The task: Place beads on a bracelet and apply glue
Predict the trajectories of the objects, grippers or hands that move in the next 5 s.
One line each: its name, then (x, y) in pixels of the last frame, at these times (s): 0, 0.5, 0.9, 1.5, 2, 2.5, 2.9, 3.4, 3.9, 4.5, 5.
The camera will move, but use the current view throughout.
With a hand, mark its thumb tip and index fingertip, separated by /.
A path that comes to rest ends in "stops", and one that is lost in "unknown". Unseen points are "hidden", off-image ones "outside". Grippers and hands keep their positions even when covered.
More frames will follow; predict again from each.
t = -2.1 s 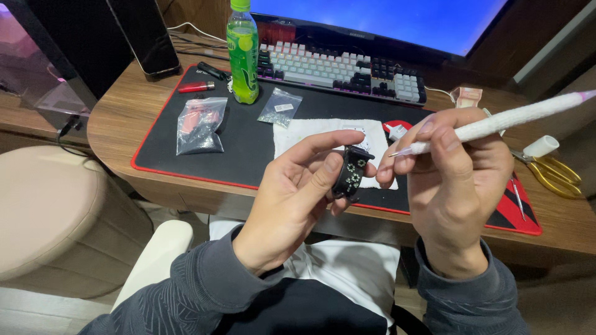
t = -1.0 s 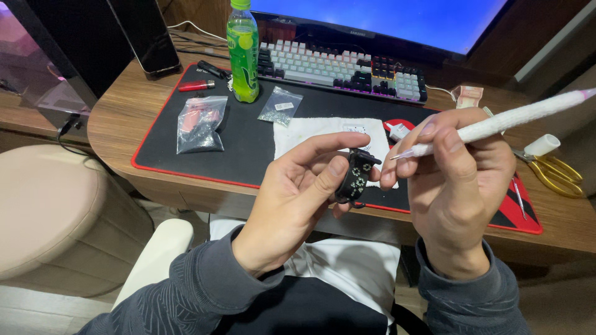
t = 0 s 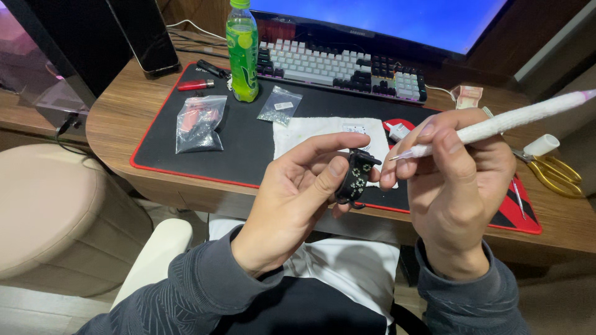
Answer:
left hand: (346, 162)/(366, 141) (346, 162)/(365, 143) (346, 162)/(367, 142) (346, 162)/(365, 143) (341, 160)/(363, 140) (342, 161)/(361, 139) (340, 161)/(358, 135) stops

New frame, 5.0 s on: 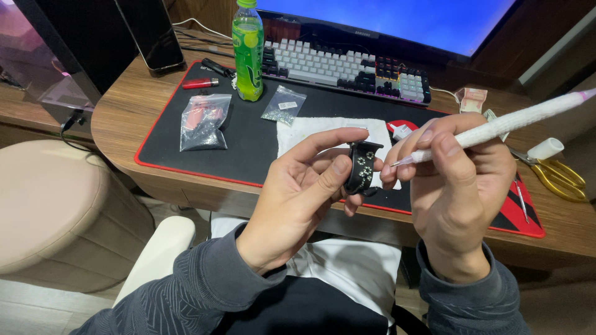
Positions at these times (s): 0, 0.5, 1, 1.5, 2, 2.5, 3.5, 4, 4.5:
white rhinestone picker pen: (496, 127) (496, 128) (497, 126) (498, 127) (498, 132) (498, 134) (497, 133) (498, 168) (496, 171)
right hand: (440, 134)/(425, 147) (439, 135)/(425, 147) (438, 135)/(426, 146) (439, 135)/(425, 148) (441, 139)/(425, 149) (440, 140)/(426, 153) (438, 140)/(425, 152) (429, 162)/(426, 167) (422, 162)/(414, 173)

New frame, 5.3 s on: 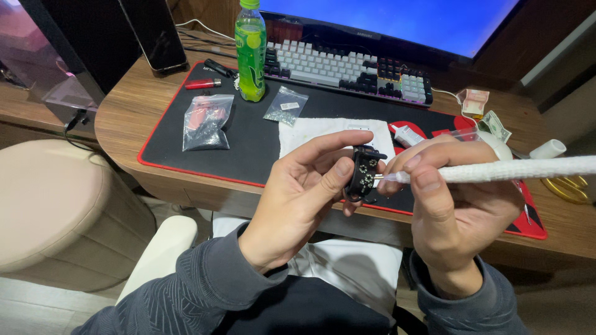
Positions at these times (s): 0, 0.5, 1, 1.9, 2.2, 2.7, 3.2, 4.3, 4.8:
black bracelet with rhinestone flowers: (364, 174) (363, 173) (364, 173) (371, 196) (370, 198) (372, 200) (374, 200) (375, 195) (373, 190)
white rhinestone picker pen: (494, 171) (495, 170) (495, 165) (509, 143) stops
left hand: (352, 164)/(369, 137) (352, 165)/(368, 137) (349, 166)/(368, 139) (357, 180)/(388, 155) (359, 180)/(388, 159) (360, 180)/(388, 161) (362, 183)/(389, 162) (360, 184)/(382, 158) (359, 181)/(378, 156)
right hand: (420, 163)/(411, 172) (421, 162)/(412, 171) (431, 163)/(423, 167) (478, 162)/(447, 178) (475, 162)/(443, 179) (475, 160)/(442, 178) (474, 163)/(442, 176) (466, 158)/(439, 173) (458, 159)/(433, 173)

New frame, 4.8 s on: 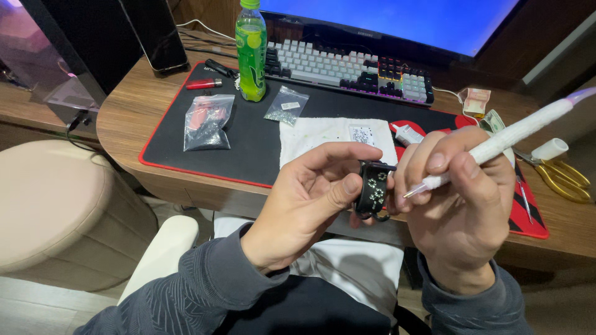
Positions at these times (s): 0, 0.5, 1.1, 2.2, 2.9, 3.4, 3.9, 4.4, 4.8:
black bracelet with rhinestone flowers: (373, 190) (373, 187) (347, 165) (292, 148) (292, 149) (292, 149) (292, 149) (292, 150) (308, 155)
white rhinestone picker pen: (505, 140) (499, 137) (445, 111) (388, 126) (382, 128) (379, 130) (374, 124) (365, 125) (360, 130)
left hand: (360, 180)/(379, 155) (358, 180)/(375, 153) (339, 160)/(353, 137) (286, 145)/(289, 126) (287, 146)/(290, 127) (287, 147)/(291, 128) (286, 147)/(290, 129) (286, 147)/(291, 129) (301, 151)/(310, 128)
right hand: (458, 158)/(434, 172) (452, 156)/(431, 167) (421, 114)/(406, 129) (361, 130)/(357, 138) (352, 132)/(351, 141) (351, 133)/(349, 140) (347, 129)/(348, 134) (338, 132)/(339, 133) (336, 134)/(338, 136)

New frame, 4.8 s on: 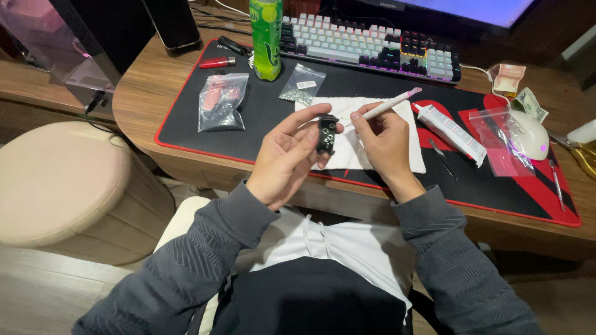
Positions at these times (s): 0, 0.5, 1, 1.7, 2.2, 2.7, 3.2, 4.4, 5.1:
black bracelet with rhinestone flowers: (326, 135) (349, 146) (350, 148) (350, 148) (350, 148) (350, 148) (350, 149) (351, 150) (332, 135)
white rhinestone picker pen: (380, 110) (381, 108) (379, 108) (378, 109) (377, 109) (376, 110) (376, 110) (375, 110) (415, 93)
left hand: (318, 131)/(328, 107) (335, 143)/(354, 112) (337, 144)/(354, 113) (338, 144)/(354, 116) (337, 145)/(355, 115) (339, 145)/(355, 115) (339, 145)/(356, 116) (338, 145)/(356, 118) (324, 134)/(336, 103)
right hand: (355, 114)/(356, 116) (355, 116)/(358, 117) (357, 116)/(357, 116) (354, 116)/(356, 117) (355, 117)/(355, 118) (353, 117)/(354, 117) (354, 118)/(355, 118) (355, 120)/(354, 121) (377, 96)/(378, 102)

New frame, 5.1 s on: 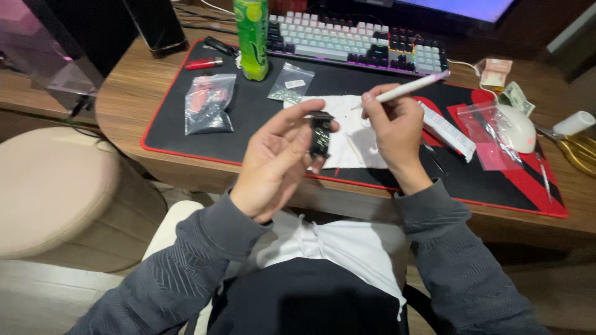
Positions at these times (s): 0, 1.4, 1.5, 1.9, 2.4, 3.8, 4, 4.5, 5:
black bracelet with rhinestone flowers: (320, 136) (300, 137) (301, 137) (301, 138) (313, 142) (451, 191) (450, 186) (278, 115) (281, 135)
white rhinestone picker pen: (402, 90) (418, 126) (406, 136) (400, 138) stops
white B-7000 glue tube: (448, 133) hidden hidden (433, 118) (470, 83) outside outside (394, 122) (335, 131)
left hand: (312, 135)/(323, 103) (291, 134)/(298, 115) (292, 134)/(299, 116) (293, 134)/(300, 117) (304, 141)/(314, 118) (436, 189)/(454, 138) (432, 183)/(452, 133) (267, 111)/(270, 99) (270, 132)/(275, 122)
right hand: (366, 94)/(367, 100) (413, 105)/(403, 101) (418, 115)/(405, 106) (424, 132)/(430, 108) (475, 67)/(521, 27) outside outside (333, 126)/(339, 132) (293, 142)/(314, 152)

